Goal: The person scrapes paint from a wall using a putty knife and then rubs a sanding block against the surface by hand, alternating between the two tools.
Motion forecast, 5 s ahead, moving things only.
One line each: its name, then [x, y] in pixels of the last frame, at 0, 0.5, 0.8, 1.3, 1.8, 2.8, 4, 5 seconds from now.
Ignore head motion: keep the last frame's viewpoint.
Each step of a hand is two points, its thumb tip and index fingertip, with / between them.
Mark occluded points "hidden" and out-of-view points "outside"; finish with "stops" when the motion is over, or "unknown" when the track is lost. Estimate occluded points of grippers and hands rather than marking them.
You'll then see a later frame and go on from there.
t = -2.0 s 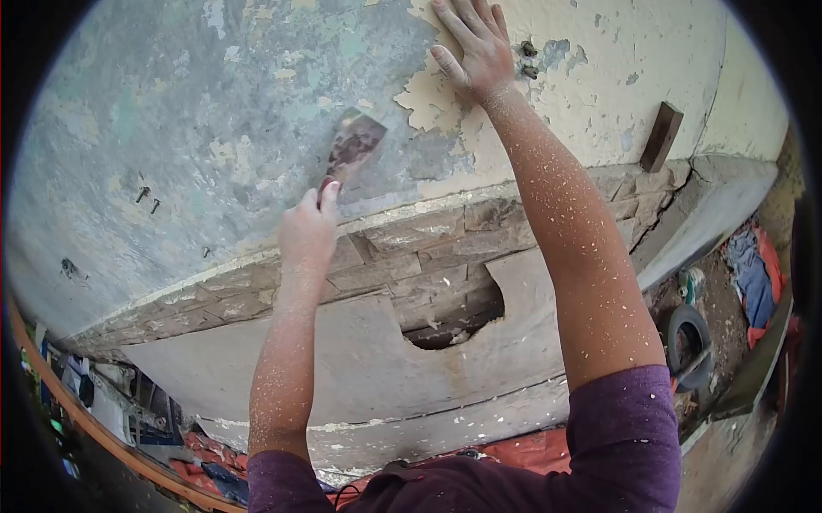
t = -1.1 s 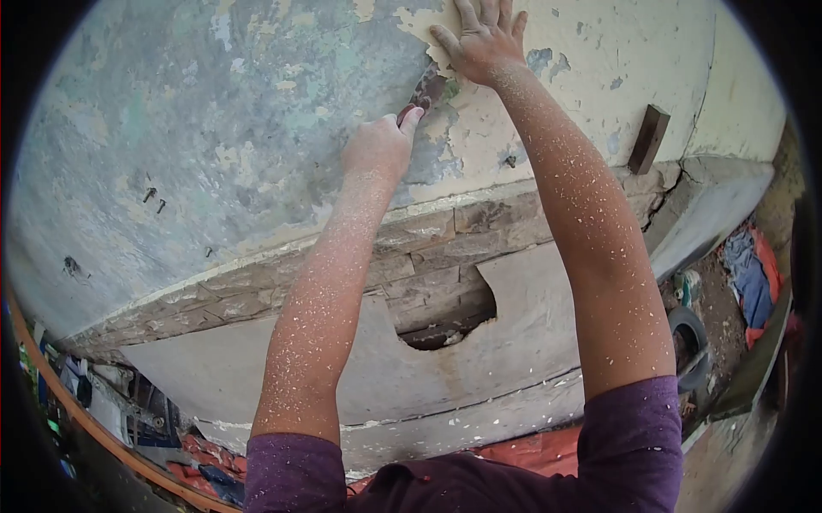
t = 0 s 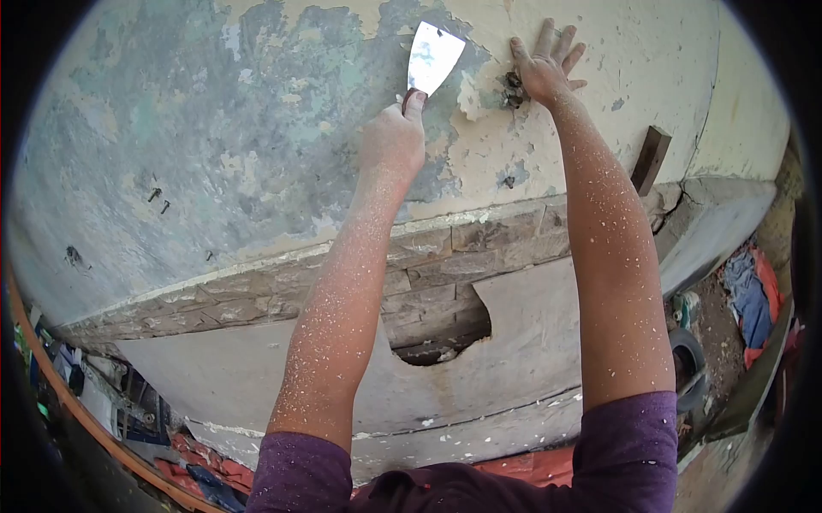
metal putty knife with dark red handle: [419, 90] [386, 105] [338, 43] [287, 70] [285, 101] [189, 19] [267, 158] [405, 156]
left hand: [417, 94]/[403, 123] [391, 118]/[401, 146] [342, 55]/[362, 82] [283, 76]/[309, 101] [280, 112]/[302, 138] [176, 20]/[197, 35] [278, 158]/[310, 170] [266, 144]/[247, 107]
right hand: [510, 41]/[549, 21] [486, 35]/[524, 7] unknown

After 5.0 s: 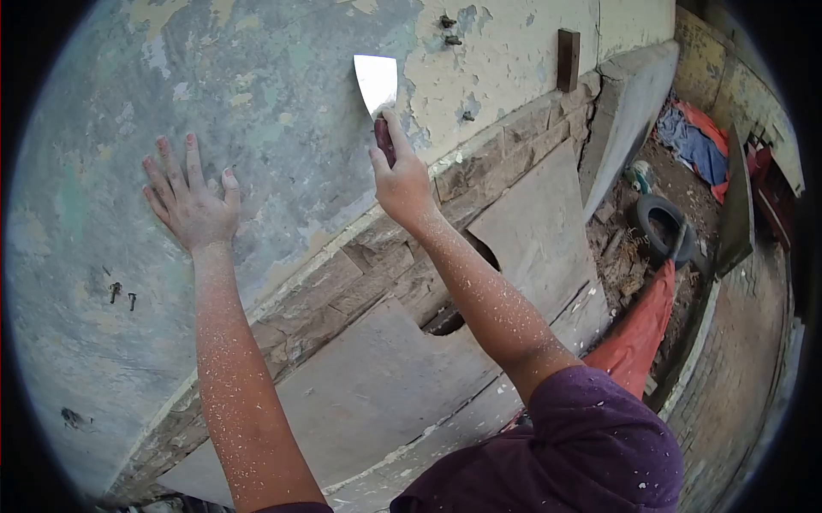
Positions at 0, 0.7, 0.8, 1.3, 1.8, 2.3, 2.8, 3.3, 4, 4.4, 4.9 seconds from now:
metal putty knife with dark red handle: [383, 115] [409, 188] [408, 187] [420, 194] [439, 157] [417, 191] [438, 119] [435, 85] [418, 66] [434, 133] [441, 186]
left hand: [223, 165]/[192, 126] [225, 163]/[193, 127] [234, 161]/[194, 128] [259, 159]/[205, 136] [259, 164]/[210, 141] [253, 162]/[207, 139] [321, 148]/[291, 108] [371, 136]/[348, 90] [371, 136]/[350, 92] [371, 137]/[350, 90] [373, 132]/[354, 86]
right hand: [376, 152]/[392, 115] [401, 212]/[412, 186] [398, 215]/[408, 192] [412, 212]/[425, 188] [427, 170]/[435, 158] [414, 203]/[423, 175] [435, 145]/[441, 114] [434, 113]/[437, 81] [422, 94]/[423, 61] [433, 154]/[434, 117] [438, 198]/[441, 167]

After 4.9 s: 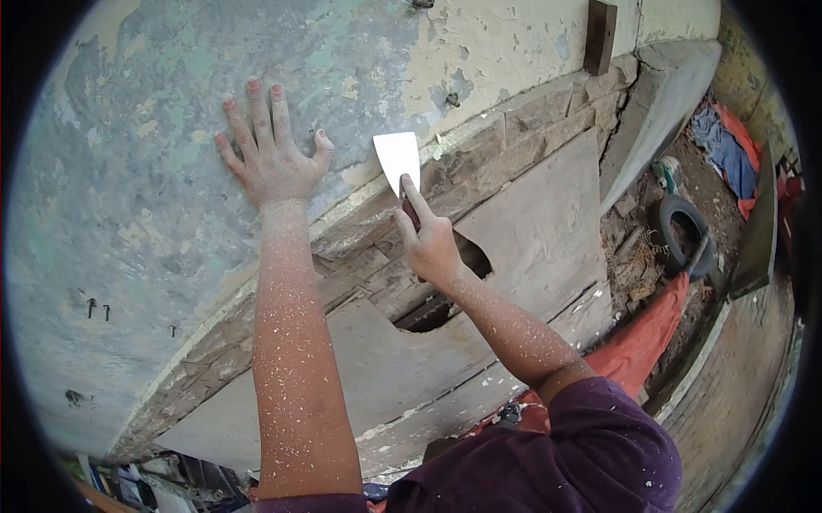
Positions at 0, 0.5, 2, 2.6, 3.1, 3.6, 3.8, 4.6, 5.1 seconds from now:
metal putty knife with dark red handle: [406, 192] [398, 171] [404, 185] [424, 166] [497, 135] [486, 89] [494, 99] [474, 73] [496, 75]
right hand: [400, 208]/[409, 168] [389, 193]/[404, 152] [404, 208]/[408, 170] [418, 186]/[411, 146] [497, 132]/[503, 147] [484, 84]/[487, 99] [487, 88]/[490, 107] [470, 74]/[478, 72] [490, 76]/[499, 76]

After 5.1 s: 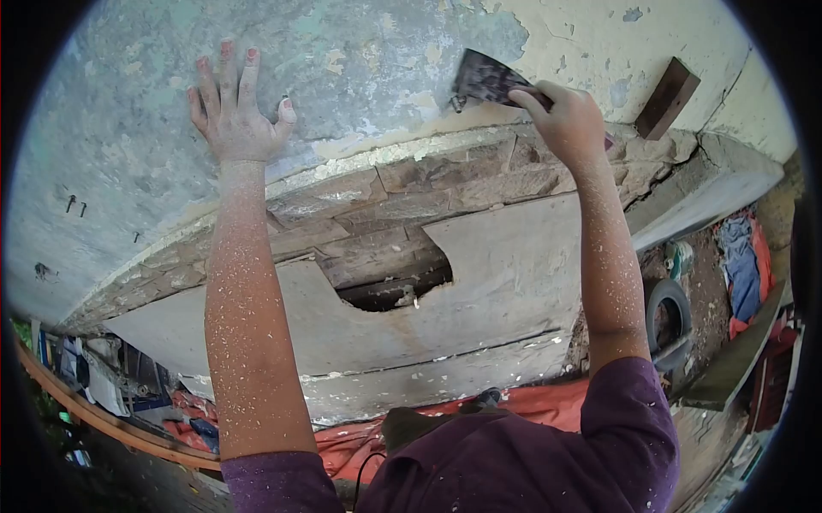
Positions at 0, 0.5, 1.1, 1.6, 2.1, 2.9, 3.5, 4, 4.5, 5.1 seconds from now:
metal putty knife with dark red handle: [520, 94] [538, 135] [532, 103] [528, 63] outside outside outside outside hidden hidden
left hand: [280, 92]/[256, 44] [281, 98]/[258, 45] [277, 93]/[253, 43] [341, 93]/[260, 25] [411, 87]/[291, 11] [412, 81]/[292, 9] unknown
right hand: [512, 93]/[526, 95] [536, 132]/[538, 148] [531, 90]/[529, 117] [523, 49]/[519, 85] outside outside outside outside unknown

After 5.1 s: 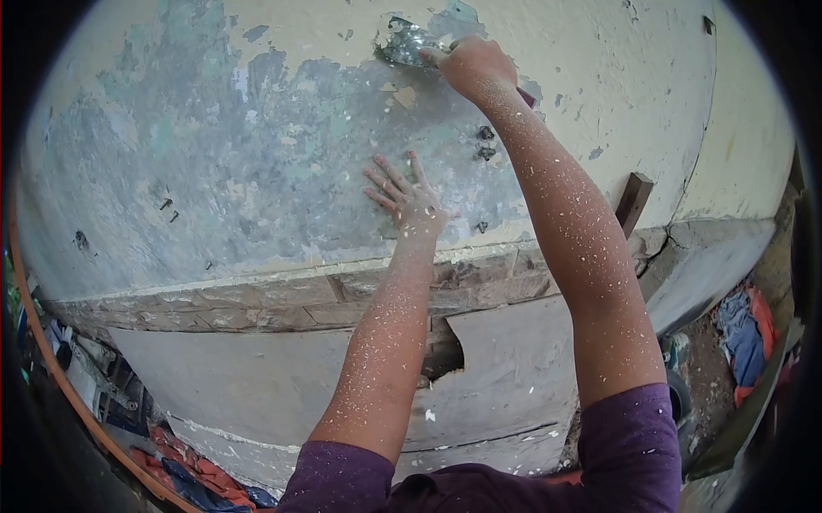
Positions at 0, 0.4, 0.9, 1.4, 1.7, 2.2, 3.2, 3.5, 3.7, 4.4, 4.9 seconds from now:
metal putty knife with dark red handle: [443, 56] [455, 48] [477, 90] [410, 78] [412, 48] [342, 79] [250, 82] [452, 199] [532, 315] [520, 300] [444, 327]
right hand: [424, 55]/[462, 60] [431, 44]/[466, 52] [444, 83]/[483, 90] [381, 74]/[423, 78] [385, 42]/[423, 48] [305, 77]/[345, 81] [222, 89]/[232, 86] [432, 206]/[437, 205] [525, 312]/[519, 315] [550, 280]/[547, 265] [553, 116]/[575, 94]

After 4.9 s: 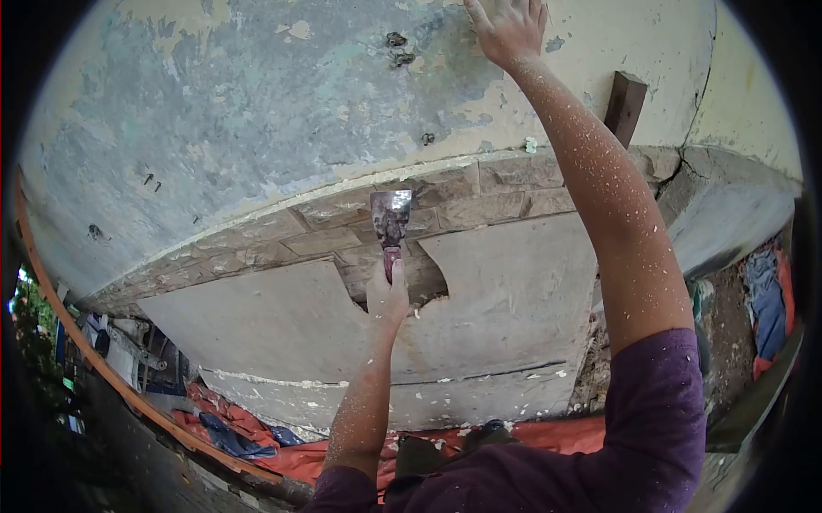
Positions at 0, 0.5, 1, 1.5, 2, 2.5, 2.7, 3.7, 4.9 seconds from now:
metal putty knife with dark red handle: [390, 249] [422, 190] [456, 184] [484, 157] [493, 87] [472, 72] [422, 4] outside [389, 5]
left hand: [397, 259]/[396, 267] [422, 202]/[418, 213] [464, 196]/[467, 210] [491, 162]/[487, 176] [498, 86]/[502, 114] [470, 62]/[478, 93] [429, 13]/[441, 45] outside/[445, 7] outside/[389, 34]
right hand: [472, 4]/outside [472, 5]/outside outside [575, 10]/outside unknown

